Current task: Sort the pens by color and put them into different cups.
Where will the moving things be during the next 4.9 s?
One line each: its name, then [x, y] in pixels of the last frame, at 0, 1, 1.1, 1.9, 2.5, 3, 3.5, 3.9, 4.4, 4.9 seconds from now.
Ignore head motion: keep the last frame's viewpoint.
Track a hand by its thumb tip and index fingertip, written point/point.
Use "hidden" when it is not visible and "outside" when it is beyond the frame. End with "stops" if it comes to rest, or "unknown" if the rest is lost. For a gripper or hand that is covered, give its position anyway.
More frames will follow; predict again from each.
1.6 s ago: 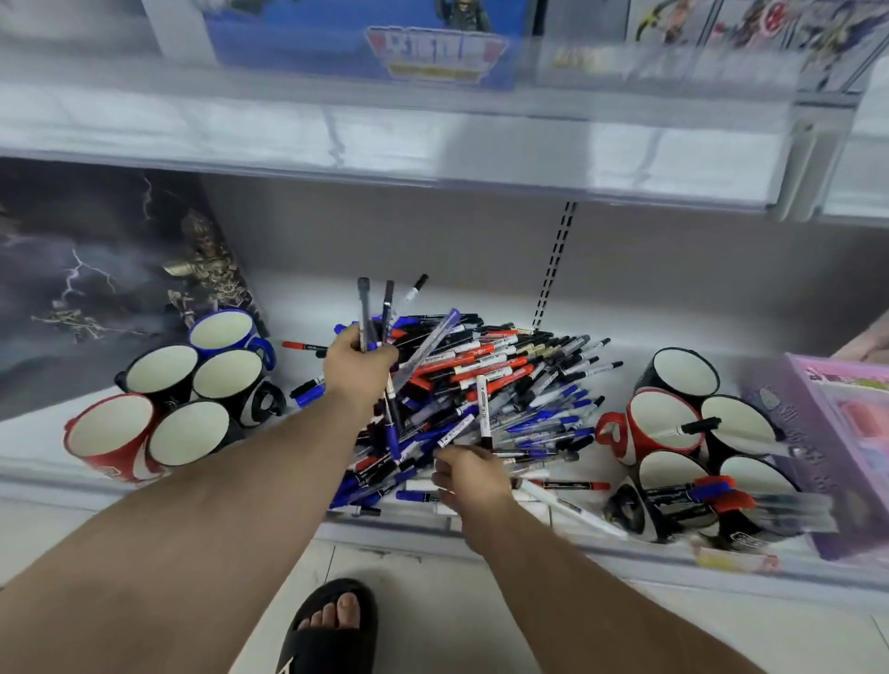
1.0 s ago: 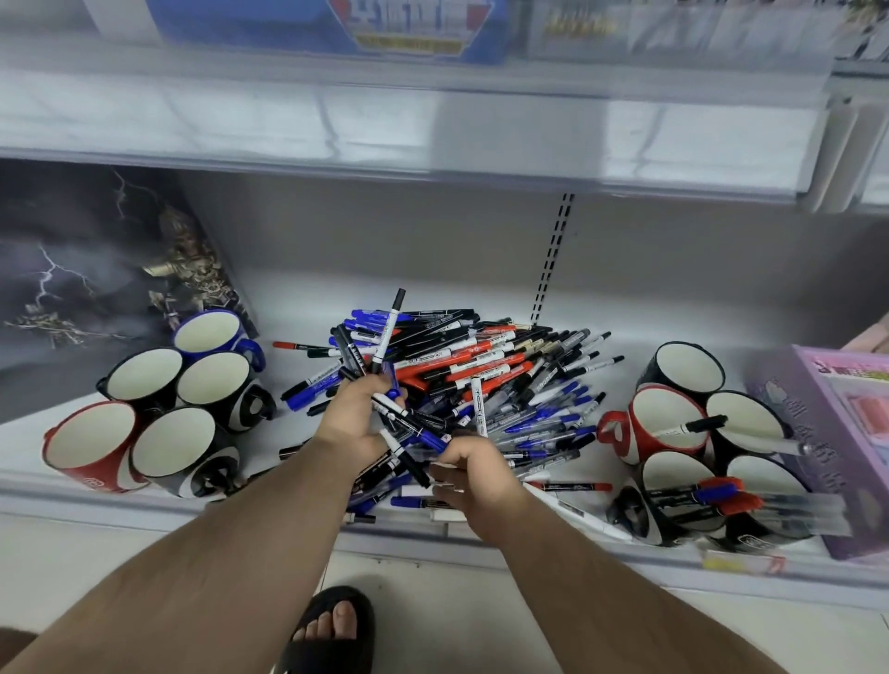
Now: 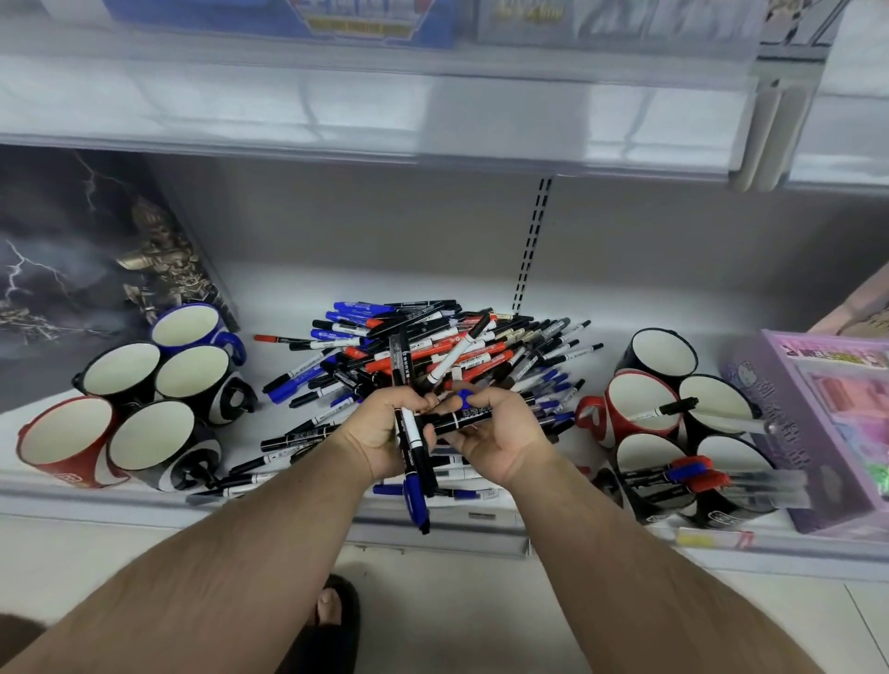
bunch of mixed pens: [411, 434] [487, 460] [473, 477] [446, 403] [501, 422] [540, 410] [567, 491] [629, 503] [562, 484] [602, 489]
thick blue marker: [465, 400] [678, 413] [717, 426] outside outside outside [803, 589] [729, 544] [631, 486] [673, 501]
thick black marker: [458, 418] [709, 275] [743, 281] [721, 627] [683, 670] [667, 660] [790, 419] [764, 479] [870, 417] [792, 539]
left hand: [434, 408]/[440, 404] [539, 404]/[538, 424] [530, 425]/[527, 428] [462, 330]/[459, 348] [545, 361]/[547, 394] [594, 365]/[599, 411] [643, 472]/[624, 472] [720, 509]/[726, 493] [629, 462]/[624, 446] [666, 484]/[668, 467]
right hand: [464, 409]/[450, 390] [587, 299]/[605, 315] [615, 314]/[642, 326] [565, 537]/[592, 538] [575, 530]/[599, 558] [598, 530]/[607, 543] [674, 418]/[673, 442] [713, 346]/[692, 408] [836, 365]/[824, 393] [813, 521]/[806, 513]

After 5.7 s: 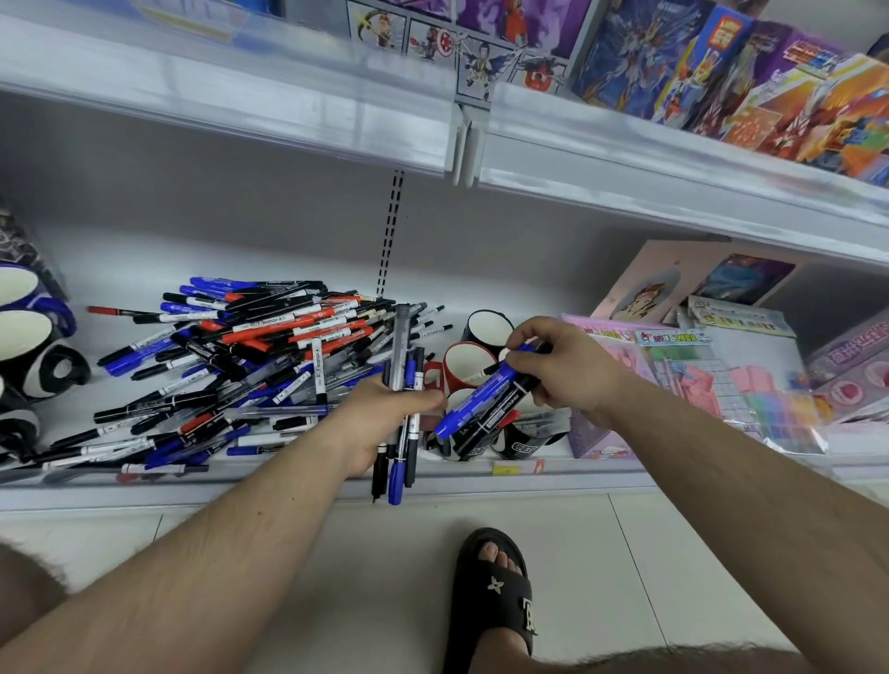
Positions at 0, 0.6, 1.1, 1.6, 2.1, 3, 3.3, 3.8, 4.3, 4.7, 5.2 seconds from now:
bunch of mixed pens: [400, 410] [373, 396] [388, 361] [393, 376] [412, 373] [381, 382] [389, 392] [399, 385] [404, 369] stops
thick blue marker: [482, 396] [487, 321] [493, 327] [500, 328] [508, 330] stops
thick black marker: [489, 417] [485, 337] [490, 334] hidden hidden hidden [498, 340] stops
thin blue-capped marker: hidden hidden hidden hidden hidden hidden [407, 414] [424, 404] [438, 355] [488, 323] [487, 314]
left hand: [444, 395]/[441, 401] [417, 360]/[409, 385] [419, 337]/[414, 355] [429, 353]/[422, 371] [435, 315]/[440, 347] [380, 311]/[393, 357] [389, 339]/[401, 370] [406, 351]/[423, 350] [420, 325]/[450, 316] [417, 319]/[445, 307] [405, 324]/[415, 320]
right hand: [510, 355]/[507, 352] [522, 290]/[521, 297] [513, 310]/[517, 326] [505, 321]/[516, 330] [418, 398]/[450, 409] [574, 337]/[560, 350] [511, 359]/[500, 369] [457, 322]/[461, 345] [467, 408]/[448, 415] [481, 361]/[470, 381] [488, 340]/[487, 374]

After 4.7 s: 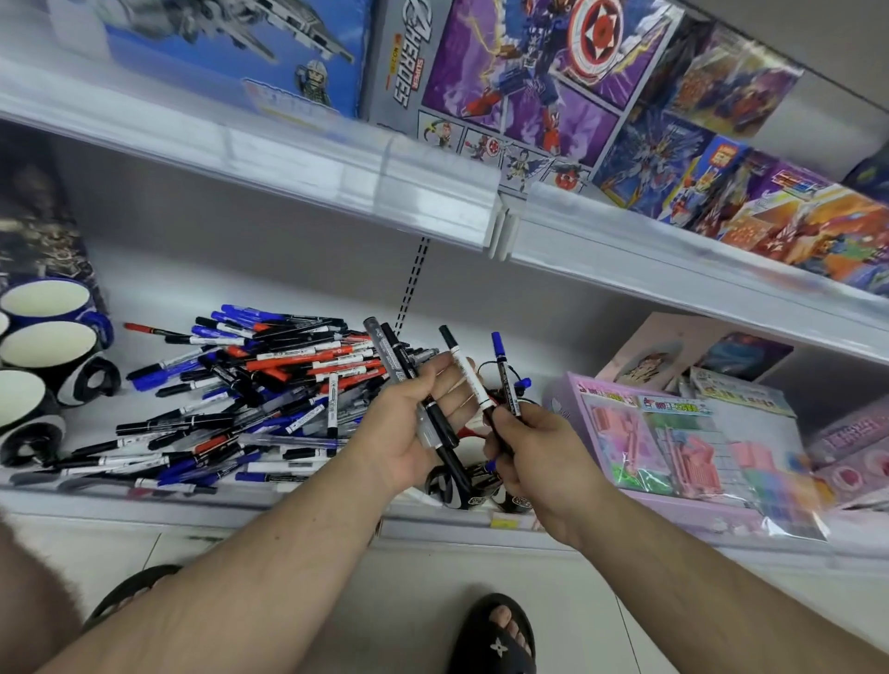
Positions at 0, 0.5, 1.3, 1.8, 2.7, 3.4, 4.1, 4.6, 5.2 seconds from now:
bunch of mixed pens: [421, 410] [422, 408] [414, 392] [367, 383] [396, 419] [405, 416] hidden hidden hidden
thin blue-capped marker: [506, 378] [505, 369] [511, 379] [585, 374] [482, 366] [472, 452] [507, 451] [492, 456] [495, 458]
pair of black-capped white markers: hidden [438, 401] [455, 399] [513, 397] [474, 421] [487, 418] stops
clear gray pen: hidden hidden hidden hidden [389, 419] [401, 402] [418, 432] [429, 444] [577, 406]
left hand: [440, 367]/[466, 359] [428, 371]/[438, 368] [444, 373]/[457, 359] [389, 368]/[402, 356] [417, 409]/[436, 403] [438, 422]/[453, 414] [428, 434]/[435, 448] [434, 440]/[443, 443] [467, 436]/[463, 425]
right hand: [497, 412]/[486, 430] [504, 394]/[501, 424] [494, 401]/[475, 419] [565, 404]/[555, 410] [484, 381]/[486, 402] [472, 468]/[481, 491] [543, 436]/[534, 444] [513, 437]/[506, 443] [624, 408]/[611, 407]

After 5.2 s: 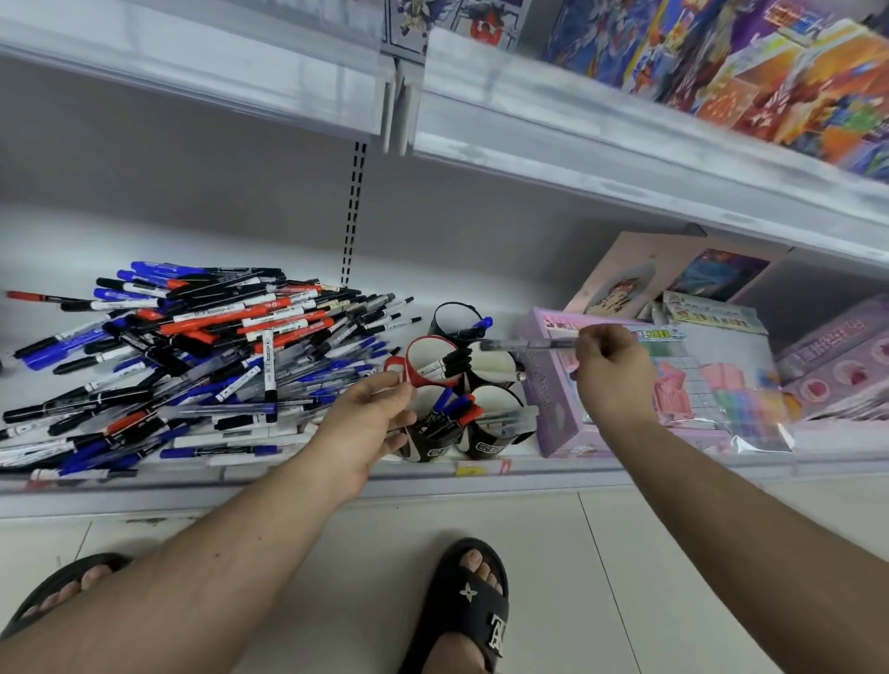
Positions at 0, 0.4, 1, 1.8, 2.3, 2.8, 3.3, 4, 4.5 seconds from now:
clear gray pen: [535, 343] [507, 411] hidden hidden hidden hidden hidden hidden hidden
bunch of white, black and blue pens: hidden hidden hidden hidden [233, 415] [217, 403] [227, 328] [269, 307] [254, 378]
left hand: [410, 388]/[406, 376] [407, 406]/[401, 388] [279, 415]/[275, 401] [161, 401]/[157, 391] [155, 406]/[153, 395] [148, 405]/[148, 394] [142, 385]/[144, 373] [186, 325]/[183, 335] [269, 428]/[271, 410]
right hand: [586, 340]/[571, 340] [536, 400]/[529, 392] [363, 387]/[358, 374] [224, 464]/[212, 368] [244, 469]/[210, 395] [220, 414]/[211, 409] [209, 337]/[213, 326] [247, 291]/[252, 293] [218, 339]/[240, 363]

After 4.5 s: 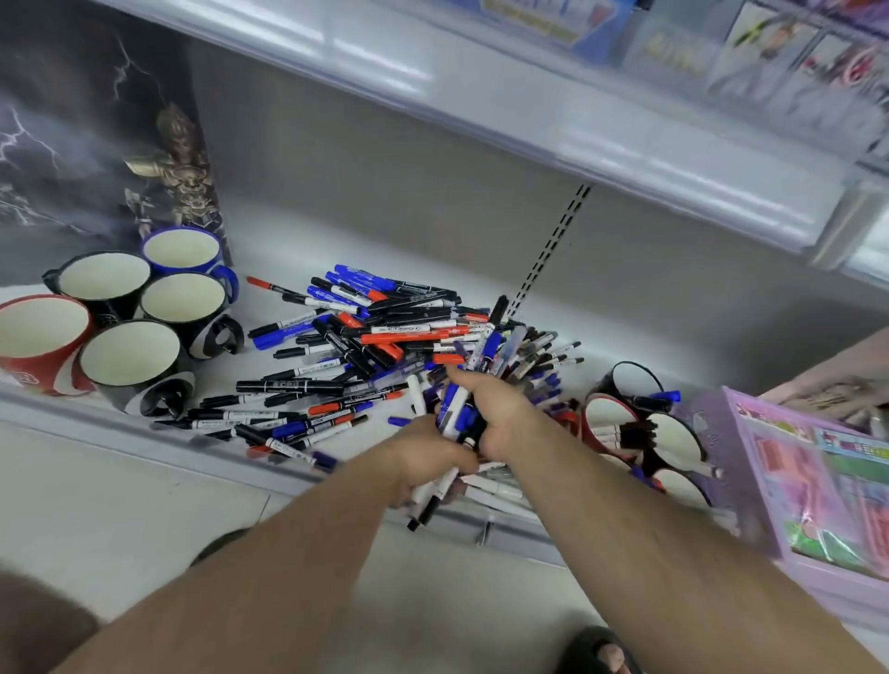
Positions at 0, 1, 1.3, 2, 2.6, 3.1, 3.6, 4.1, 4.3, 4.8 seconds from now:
bunch of white, black and blue pens: [458, 414] [445, 435] [510, 429] [551, 467] [577, 497] [571, 495] [557, 477] [579, 495] [591, 507] [605, 527]
clear blue pen: hidden [566, 441] [623, 532] [702, 524] [673, 527] [716, 524] [747, 492] [682, 502] [685, 509] hidden
pair of blue-capped markers: hidden hidden hidden hidden hidden hidden hidden hidden [648, 545] [666, 564]
left hand: [473, 473]/[477, 455] [480, 426]/[476, 441] [567, 428]/[565, 430] [593, 494]/[595, 451] [634, 534]/[604, 463] [614, 509]/[602, 472] [598, 477]/[590, 456] [618, 507]/[608, 472] [626, 519]/[624, 484] [642, 548]/[640, 505]
right hand: [432, 368]/[437, 391] [521, 411]/[509, 439] [555, 504]/[563, 551] [656, 468]/[625, 485] [617, 503]/[632, 512] [697, 464]/[670, 482] [785, 448]/[790, 448] [723, 498]/[712, 487] [714, 507]/[708, 497] [660, 453]/[649, 430]

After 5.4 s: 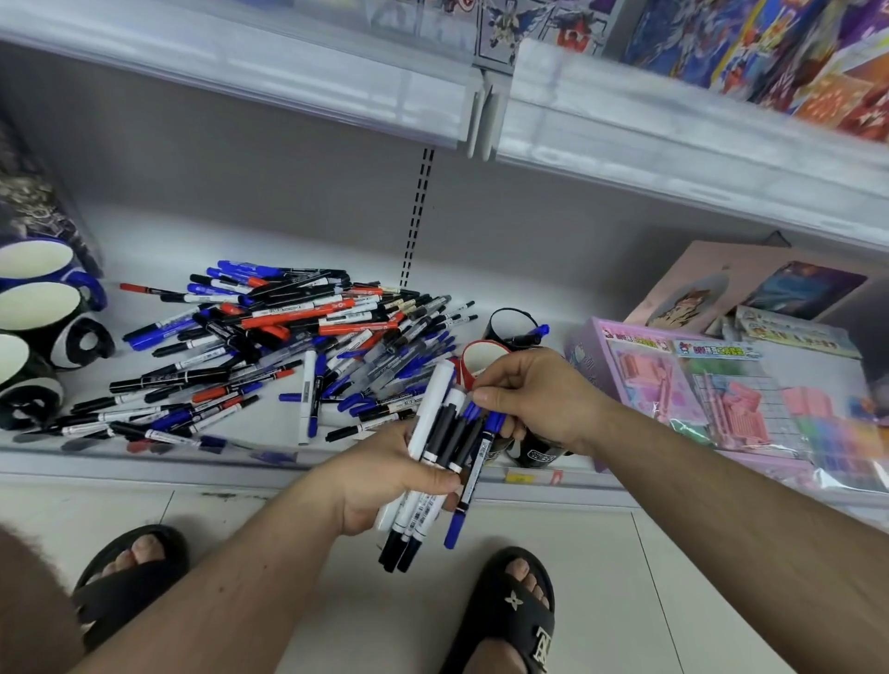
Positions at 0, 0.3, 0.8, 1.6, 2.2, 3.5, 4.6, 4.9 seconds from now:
bunch of white, black and blue pens: [428, 466] [406, 448] [383, 418] [398, 422] [387, 413] [398, 425] [453, 418] [392, 411]
pair of blue-capped markers: [472, 466] [516, 367] [517, 381] [501, 416] stops
pair of black-capped white markers: hidden hidden hidden [413, 443] [443, 416] hidden [507, 347] [507, 347]
pair of all-white markers: hidden hidden hidden hidden [376, 403] [391, 411] [467, 455] [575, 344]
left hand: [455, 490]/[465, 452] [436, 457]/[438, 431] [411, 412]/[409, 388] [422, 435]/[429, 406] [418, 410]/[428, 394] [437, 428]/[448, 410] [460, 420]/[462, 428] [398, 383]/[424, 395]
right hand: [472, 396]/[470, 395] [557, 335]/[556, 338] [558, 360]/[554, 352] [504, 391]/[501, 374] [466, 358]/[459, 359] [417, 354]/[409, 353] [485, 377]/[480, 377] [630, 325]/[623, 329]

